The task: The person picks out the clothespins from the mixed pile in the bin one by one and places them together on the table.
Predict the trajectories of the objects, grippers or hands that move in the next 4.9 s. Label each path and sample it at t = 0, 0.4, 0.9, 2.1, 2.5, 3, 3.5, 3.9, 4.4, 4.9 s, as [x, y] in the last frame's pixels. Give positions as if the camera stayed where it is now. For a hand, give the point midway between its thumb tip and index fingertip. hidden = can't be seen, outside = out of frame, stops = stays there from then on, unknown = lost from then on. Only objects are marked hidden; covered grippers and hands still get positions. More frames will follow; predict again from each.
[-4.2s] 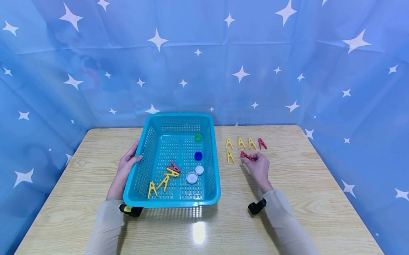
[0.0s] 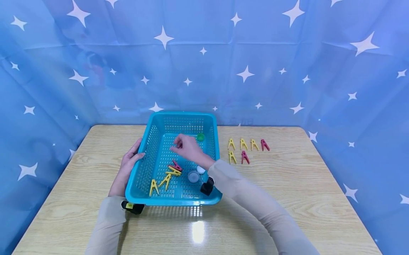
red clothespin: [177, 166] [177, 166] [177, 166] hidden hidden [179, 162] [190, 162] stops
right hand: [177, 148] [172, 160] [170, 162] [175, 174] [176, 165] [176, 155] [175, 155] [177, 159] [178, 161] [179, 163]

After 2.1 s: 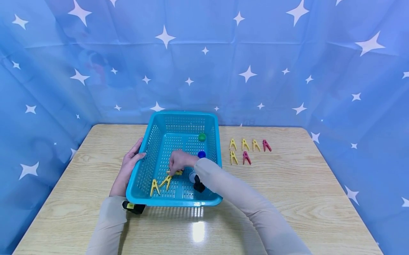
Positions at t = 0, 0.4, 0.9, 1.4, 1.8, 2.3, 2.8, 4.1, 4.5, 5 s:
yellow clothespin: [176, 172] [174, 166] [174, 165] [174, 165] [174, 166] [173, 167] [172, 166] [167, 145] [169, 137] [176, 131]
red clothespin: hidden hidden [180, 163] [192, 163] stops
right hand: [176, 174] [177, 166] [177, 155] [176, 155] [178, 159] [179, 161] [180, 163] [175, 147] [176, 139] [184, 135]

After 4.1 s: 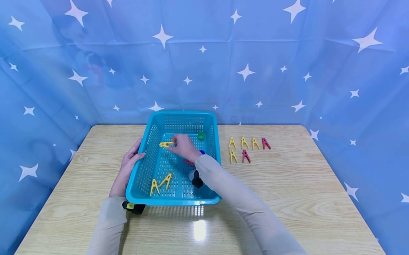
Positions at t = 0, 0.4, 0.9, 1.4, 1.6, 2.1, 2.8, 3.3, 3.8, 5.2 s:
yellow clothespin: [166, 145] [168, 136] [175, 131] [188, 126] [196, 128] [226, 129] [253, 139] [260, 148] [260, 155] [258, 157]
right hand: [175, 146] [175, 139] [183, 134] [197, 131] [204, 133] [233, 135] [259, 145] [267, 155] [267, 161] [264, 154]

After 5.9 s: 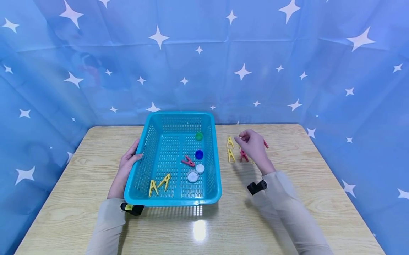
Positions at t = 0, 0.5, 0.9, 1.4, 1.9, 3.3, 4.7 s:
right hand: [243, 138] [222, 130] [202, 128] [182, 136] [172, 147] [164, 177] [170, 165]

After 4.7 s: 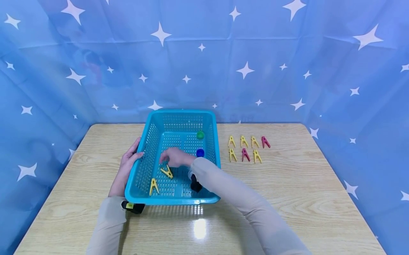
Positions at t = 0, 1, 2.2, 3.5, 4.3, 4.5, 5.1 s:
yellow clothespin: [167, 172] [165, 169] [162, 156] [192, 132] [229, 131] [239, 131] [264, 138]
right hand: [171, 164] [172, 167] [172, 156] [202, 135] [239, 135] [248, 136] [273, 142]

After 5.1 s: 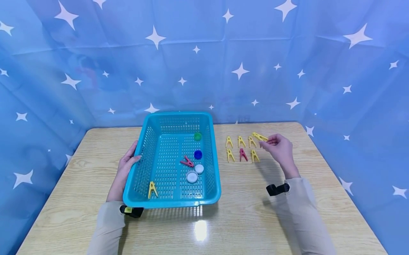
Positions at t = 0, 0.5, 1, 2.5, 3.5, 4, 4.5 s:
yellow clothespin: [260, 137] [269, 146] [271, 154] [267, 155] stops
right hand: [269, 141] [278, 151] [280, 158] [274, 162] [256, 136] [240, 132] [222, 128]

